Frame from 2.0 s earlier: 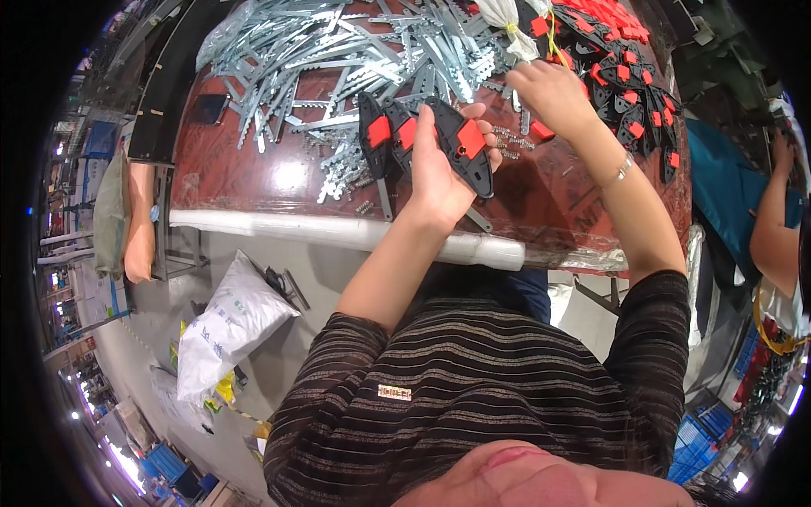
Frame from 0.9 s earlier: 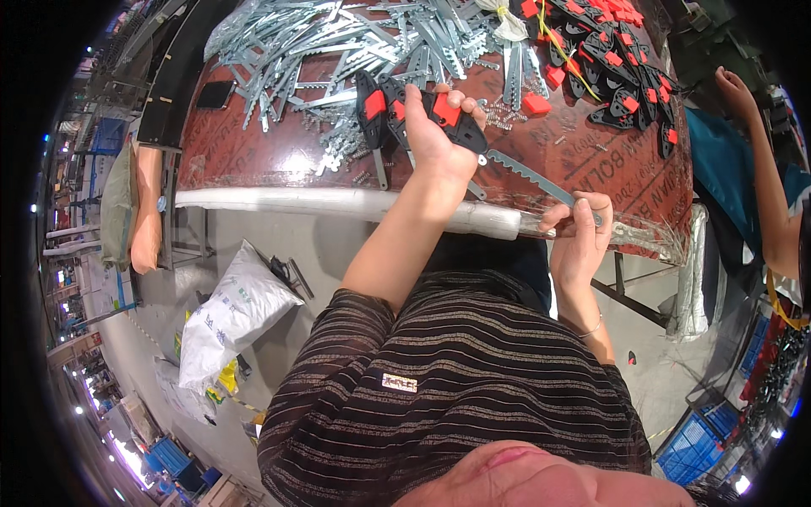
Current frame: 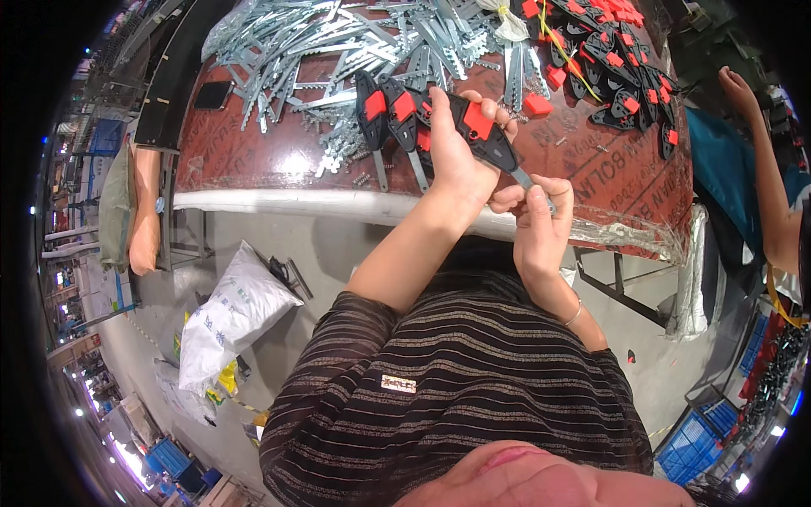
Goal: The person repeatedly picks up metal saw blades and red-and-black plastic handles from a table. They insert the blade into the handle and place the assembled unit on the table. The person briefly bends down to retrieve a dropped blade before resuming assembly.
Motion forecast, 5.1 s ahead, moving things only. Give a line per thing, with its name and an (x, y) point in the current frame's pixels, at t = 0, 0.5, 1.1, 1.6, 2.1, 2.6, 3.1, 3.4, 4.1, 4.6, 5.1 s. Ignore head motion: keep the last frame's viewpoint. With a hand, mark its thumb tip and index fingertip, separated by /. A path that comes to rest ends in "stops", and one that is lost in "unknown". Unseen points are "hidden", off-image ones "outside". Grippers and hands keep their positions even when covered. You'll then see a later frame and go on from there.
black handle with red button: (482, 131) (489, 115) stops
serrated metal blade: (525, 180) (502, 174) stops
black handle with red button: hidden hidden hidden (597, 53) (563, 82) (506, 111) (514, 141) (493, 133) (437, 99) (458, 90) (458, 90)
serrated metal blade: hidden hidden hidden (579, 206) (574, 166) (537, 181) (531, 192) (509, 181) (475, 156) (487, 159) (487, 159)
black handle with red button: hidden hidden hidden hidden hidden hidden hidden hidden (626, 104) (639, 116) (534, 108)
left hand: (431, 88)/(474, 99) (420, 74)/(405, 49) (475, 64)/(472, 44) (612, 81)/(617, 50) (542, 48)/(586, 61) (465, 59)/(503, 86) (476, 79)/(515, 118) (452, 77)/(495, 113) (420, 57)/(431, 56) (454, 71)/(448, 44) (509, 87)/(527, 91)
right hand: (538, 189)/(534, 180) (515, 160)/(516, 156) (515, 84)/(511, 77) (591, 206)/(600, 199) (589, 200)/(574, 197) (564, 221)/(545, 221) (545, 202)/(532, 210) (519, 178)/(519, 196) (550, 141)/(557, 138) (640, 122)/(646, 117) (549, 140)/(558, 124)

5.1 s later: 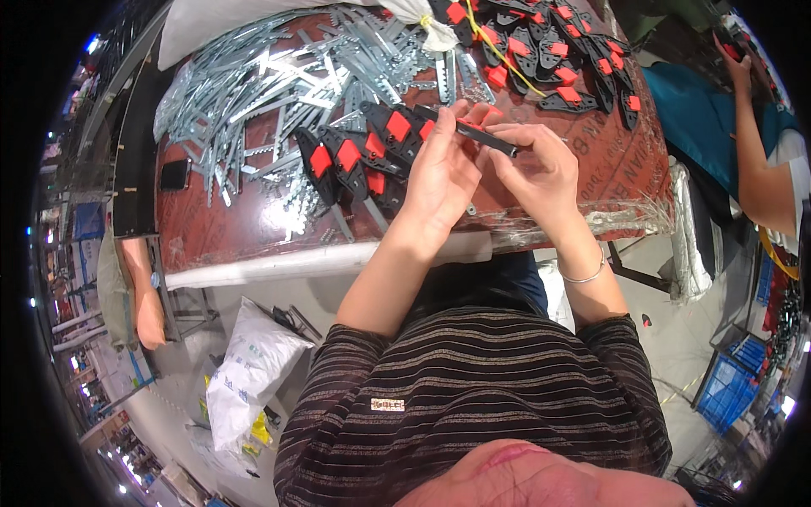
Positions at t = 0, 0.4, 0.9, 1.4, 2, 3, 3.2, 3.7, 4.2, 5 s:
black handle with red button: (469, 131) (393, 121) (393, 135) (366, 156) (385, 174) (395, 177) (400, 175) (380, 179) (360, 178) (380, 178)
serrated metal blade: hidden hidden (447, 100) (460, 161) (455, 200) (459, 203) (461, 206) (440, 204) (434, 201) (436, 209)
left hand: (442, 110)/(465, 106) (369, 113)/(391, 94) (360, 119)/(393, 97) (323, 128)/(350, 132) (328, 132)/(363, 141) (339, 134)/(369, 147) (346, 127)/(380, 141) (324, 135)/(357, 146) (301, 136)/(329, 147) (330, 134)/(352, 142)
right hand: (497, 153)/(501, 135) (480, 85)/(481, 76) (455, 84)/(450, 81) (493, 184)/(492, 182) (479, 213)/(483, 205) (478, 210)/(482, 198) (476, 210)/(478, 200) (455, 206)/(457, 197) (461, 209)/(464, 199) (446, 213)/(445, 194)

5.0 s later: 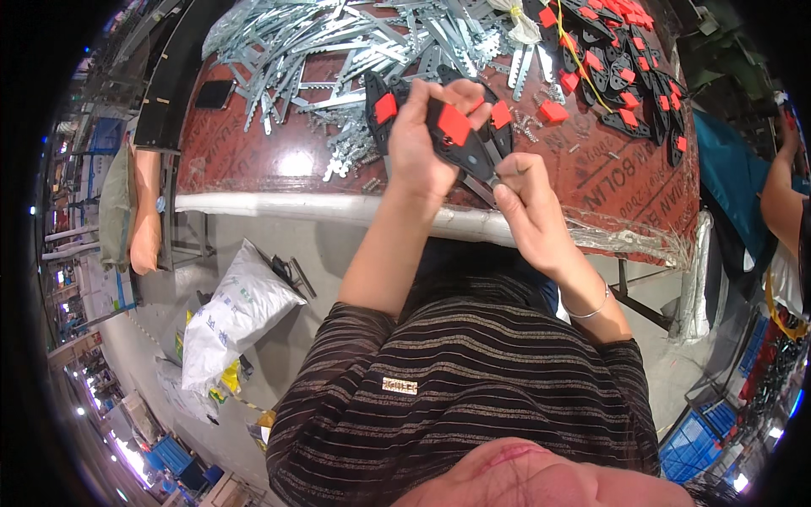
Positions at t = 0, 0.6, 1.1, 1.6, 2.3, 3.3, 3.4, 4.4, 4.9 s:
black handle with red button: (469, 97) (469, 97) (469, 97) (467, 98) (427, 113) (427, 150) (427, 151) (412, 161) (413, 169)
serrated metal blade: (493, 152) (493, 152) (493, 152) (501, 173) (458, 177) (466, 215) (467, 216) hidden hidden
black handle with red button: (457, 134) (352, 131) (340, 142) (349, 147) (347, 154) (380, 186) (380, 187) (341, 229) (338, 214)
serrated metal blade: (495, 183) (416, 161) (399, 180) (372, 206) (351, 201) (394, 248) (394, 247) (376, 269) (378, 255)
assembled red-and-black handle with blade: (381, 113) (381, 113) (381, 113) (376, 114) (371, 101) (392, 146) (392, 147) (325, 195) (322, 187)
assembled red-and-black handle with blade: hidden (438, 153) (438, 153) (438, 153) (438, 153) (470, 204) (471, 205) hidden hidden
left hand: (407, 82)/(429, 95) (309, 101)/(322, 101) (300, 109)/(320, 106) (368, 115)/(361, 103) (383, 100)/(383, 102) (392, 132)/(388, 131) (394, 131)/(388, 130) (317, 175)/(336, 169) (310, 170)/(333, 157)
right hand: (504, 189)/(507, 170) (370, 363)/(347, 349) (337, 389)/(317, 367) (471, 122)/(487, 75) (429, 134)/(441, 99) (434, 172)/(433, 124) (432, 173)/(432, 125) (432, 176)/(434, 138) (435, 184)/(437, 144)

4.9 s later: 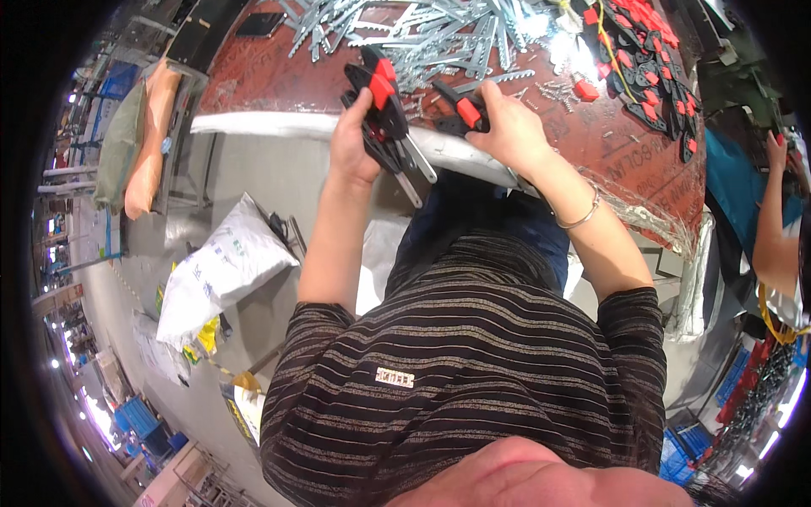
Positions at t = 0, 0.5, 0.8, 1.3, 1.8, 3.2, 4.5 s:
black handle with red button: (464, 109) (472, 109) (472, 118) (487, 114) (480, 118) (659, 337) hidden
black handle with red button: (376, 142) (320, 154) (422, 174) (464, 180) (469, 196) (607, 295) hidden
serrated metal blade: (409, 190) (363, 189) (445, 224) (491, 233) (494, 250) hidden hidden
assembled red-and-black handle with blade: (384, 95) (308, 112) (419, 120) (459, 139) (462, 147) (650, 286) hidden
left hand: (360, 92)/(385, 88) (285, 114)/(306, 101) (413, 119)/(422, 116) (456, 133)/(463, 136) (455, 142)/(472, 144) (647, 286)/(646, 275) (336, 203)/(337, 197)
right hand: (476, 133)/(485, 97) (481, 133)/(488, 92) (485, 136)/(489, 98) (493, 132)/(496, 94) (483, 135)/(487, 99) (653, 322)/(661, 314) (592, 150)/(591, 140)

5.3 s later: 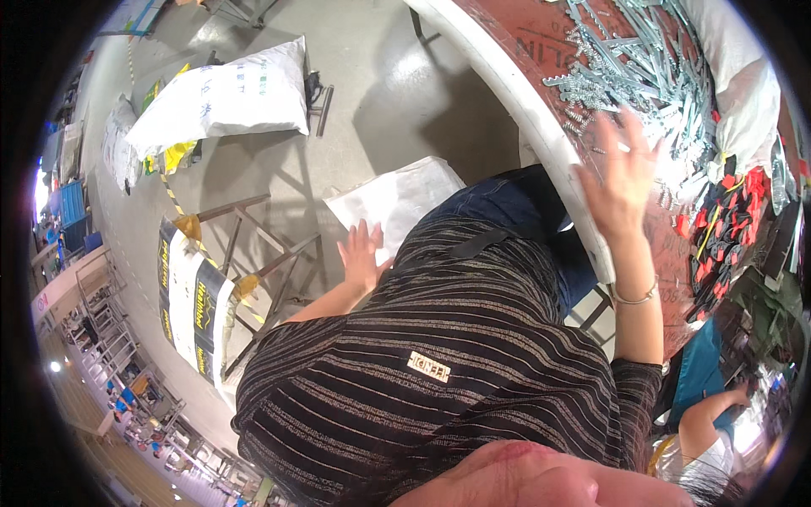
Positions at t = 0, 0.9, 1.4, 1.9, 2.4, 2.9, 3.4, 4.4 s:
left hand: (387, 259)/(378, 221) (393, 245)/(378, 215) (378, 242)/(385, 232) (412, 289)/(410, 267) (308, 167)/(300, 157) (317, 163)/(316, 155) (318, 160)/(316, 155) (318, 154)/(316, 154)
right hand: (576, 167)/(600, 115) (569, 173)/(601, 131) (471, 159)/(445, 142) (429, 132)/(437, 123) (461, 142)/(467, 136) (460, 171)/(465, 163) (453, 152)/(458, 148) (441, 124)/(442, 121)

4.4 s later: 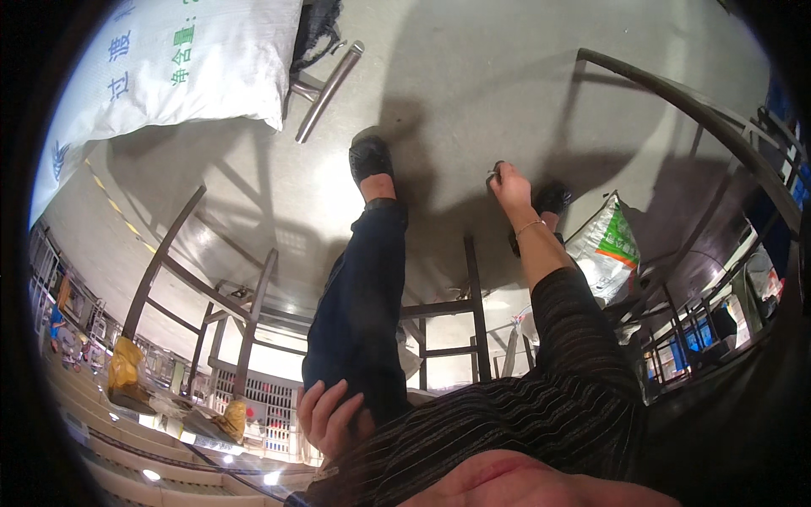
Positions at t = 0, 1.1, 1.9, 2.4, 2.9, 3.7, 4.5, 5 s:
small metal part: (493, 175) outside hidden hidden hidden hidden hidden hidden
serrated metal blade: hidden hidden (602, 456) (603, 452) (604, 444) (558, 460) (559, 459) (575, 466)
black handle with red button: hidden hidden (586, 455) (586, 455) (586, 455) (586, 455) (590, 438) (572, 476)
left hand: (364, 408)/(356, 399) (342, 363)/(328, 355) (585, 459)/(602, 463) (594, 452)/(598, 455) (605, 447)/(609, 446) (570, 466)/(572, 463) (590, 432)/(594, 432) (580, 475)/(585, 477)
right hand: (495, 177)/(499, 170) outside (553, 462)/(562, 467) (547, 452)/(558, 457) (547, 454)/(557, 455) (557, 462)/(561, 456) (556, 460)/(559, 454) (564, 471)/(570, 466)

